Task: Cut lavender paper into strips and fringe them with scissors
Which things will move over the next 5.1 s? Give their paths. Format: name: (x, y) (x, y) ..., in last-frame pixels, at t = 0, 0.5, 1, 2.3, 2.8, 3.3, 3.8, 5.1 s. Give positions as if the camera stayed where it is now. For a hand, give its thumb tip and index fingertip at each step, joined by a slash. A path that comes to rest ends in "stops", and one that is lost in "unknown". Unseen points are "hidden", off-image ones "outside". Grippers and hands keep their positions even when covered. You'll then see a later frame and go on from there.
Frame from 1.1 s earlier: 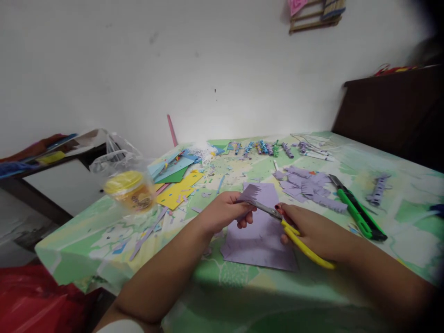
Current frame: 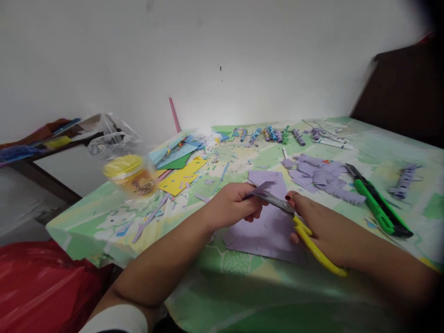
left hand: (263, 200)/(258, 216) (263, 206)/(261, 212) (263, 204)/(257, 216) (268, 210)/(267, 217) (268, 210)/(265, 218) (261, 206)/(257, 219) (264, 206)/(264, 215) (264, 206)/(260, 218)
right hand: (287, 234)/(282, 203) (284, 230)/(284, 211) (288, 232)/(283, 203) (288, 236)/(287, 214) (288, 236)/(285, 209) (290, 238)/(286, 209) (289, 239)/(287, 218) (291, 236)/(288, 211)

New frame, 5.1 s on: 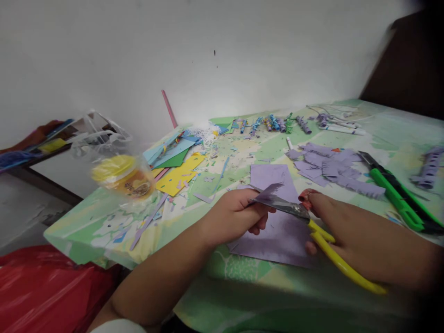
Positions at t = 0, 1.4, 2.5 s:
right hand: (301, 238)/(296, 208) (299, 236)/(293, 210) (298, 239)/(298, 218)

